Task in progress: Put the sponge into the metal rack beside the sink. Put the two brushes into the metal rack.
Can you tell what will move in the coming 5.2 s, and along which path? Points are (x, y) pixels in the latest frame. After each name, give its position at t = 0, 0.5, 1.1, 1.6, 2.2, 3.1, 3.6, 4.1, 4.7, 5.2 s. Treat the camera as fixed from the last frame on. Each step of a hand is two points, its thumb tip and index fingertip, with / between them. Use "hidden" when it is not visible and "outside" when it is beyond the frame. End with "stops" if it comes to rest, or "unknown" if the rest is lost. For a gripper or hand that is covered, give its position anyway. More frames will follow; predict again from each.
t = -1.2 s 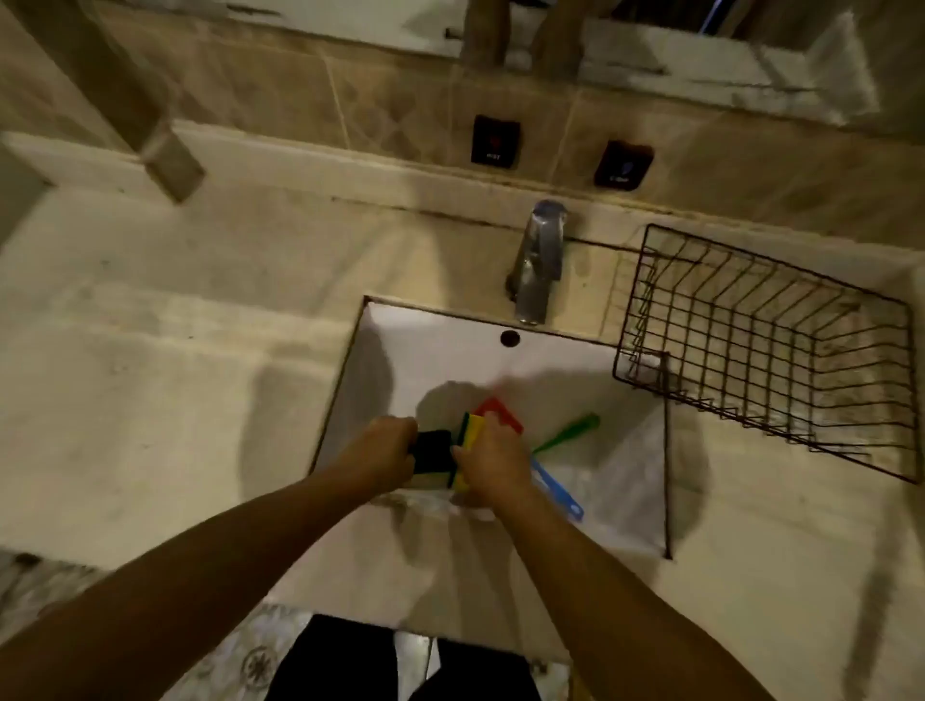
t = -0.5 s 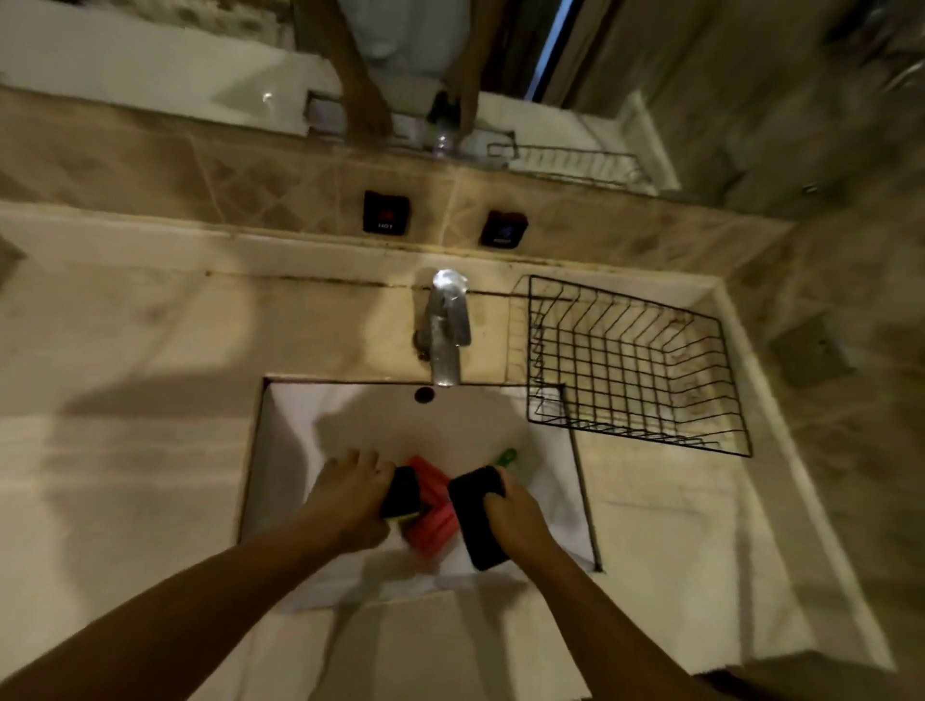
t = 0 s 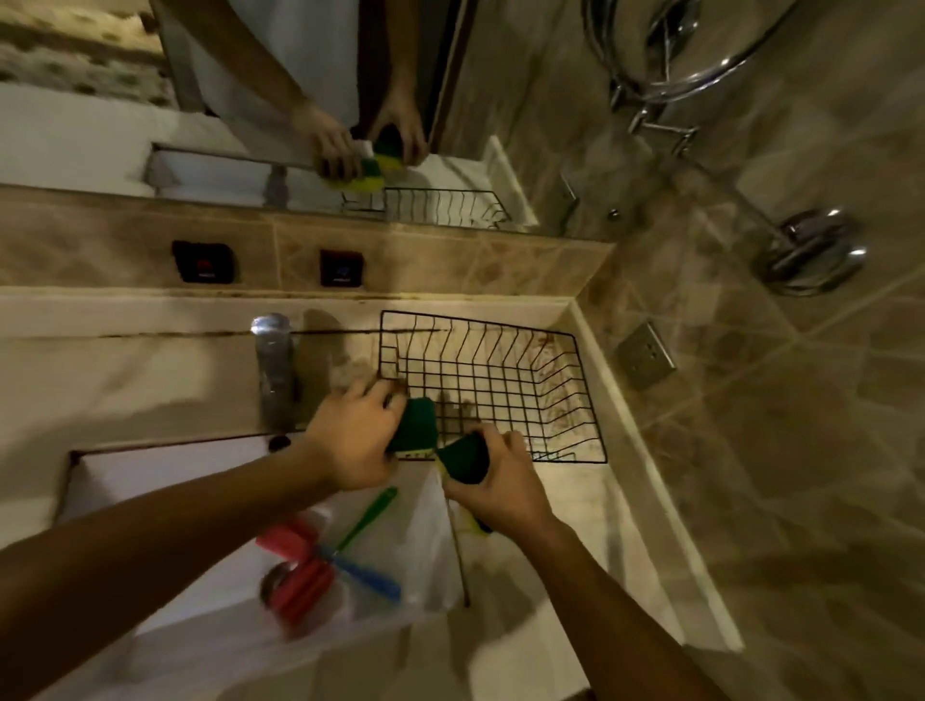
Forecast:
green and yellow sponge: (410, 428) (459, 372) (438, 367) (417, 361) (430, 377) stops
green and yellow sponge: (465, 465) (521, 433) (483, 382) (446, 362) (424, 351) (431, 357) stops
blue-handled red foam brush: (331, 558) (331, 558) (331, 558) (331, 558) (331, 558) (331, 558) (329, 555) (322, 551) (360, 499) (466, 414)
green-handled red foam brush: (337, 551) (337, 551) (337, 551) (337, 551) (337, 551) (337, 551) (340, 553) (339, 547) (314, 572) (418, 500)
left hand: (401, 456)/(406, 397) (441, 386)/(438, 347) (418, 385)/(418, 367) (408, 387)/(412, 368) (388, 423)/(397, 376) (410, 410)/(409, 385) (309, 585)/(297, 576) (306, 588)/(280, 557) (298, 526)/(314, 539) (440, 485)/(441, 476)
right hand: (438, 484)/(470, 427) (513, 449)/(524, 405) (478, 399)/(481, 357) (450, 376)/(441, 351) (432, 361)/(424, 350) (446, 386)/(442, 367) (354, 569)/(350, 553) (361, 570)/(359, 574) (408, 537)/(396, 531) (524, 425)/(514, 421)

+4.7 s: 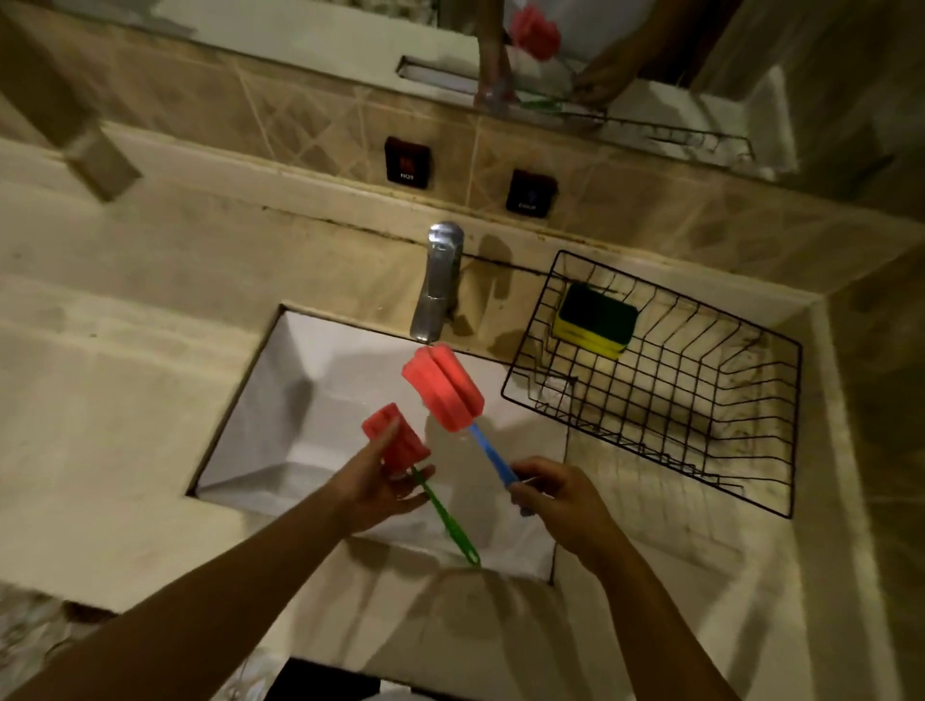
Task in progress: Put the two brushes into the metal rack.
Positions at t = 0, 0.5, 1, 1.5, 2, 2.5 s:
blue-handled red foam brush: (476, 431) (623, 391) (612, 375) (609, 371) (624, 372) (624, 372)
green-handled red foam brush: (421, 480) (614, 470) (651, 445) (694, 419) (675, 402) (673, 414)
left hand: (413, 430)/(424, 448) (559, 449)/(563, 441) (590, 426)/(590, 430) (621, 409)/(614, 414) (615, 412)/(614, 407) (624, 382)/(634, 383)
right hand: (509, 487)/(498, 475) (686, 427)/(673, 417) (667, 400)/(660, 392) (664, 392)/(665, 393) (677, 417)/(669, 398) (663, 422)/(659, 412)

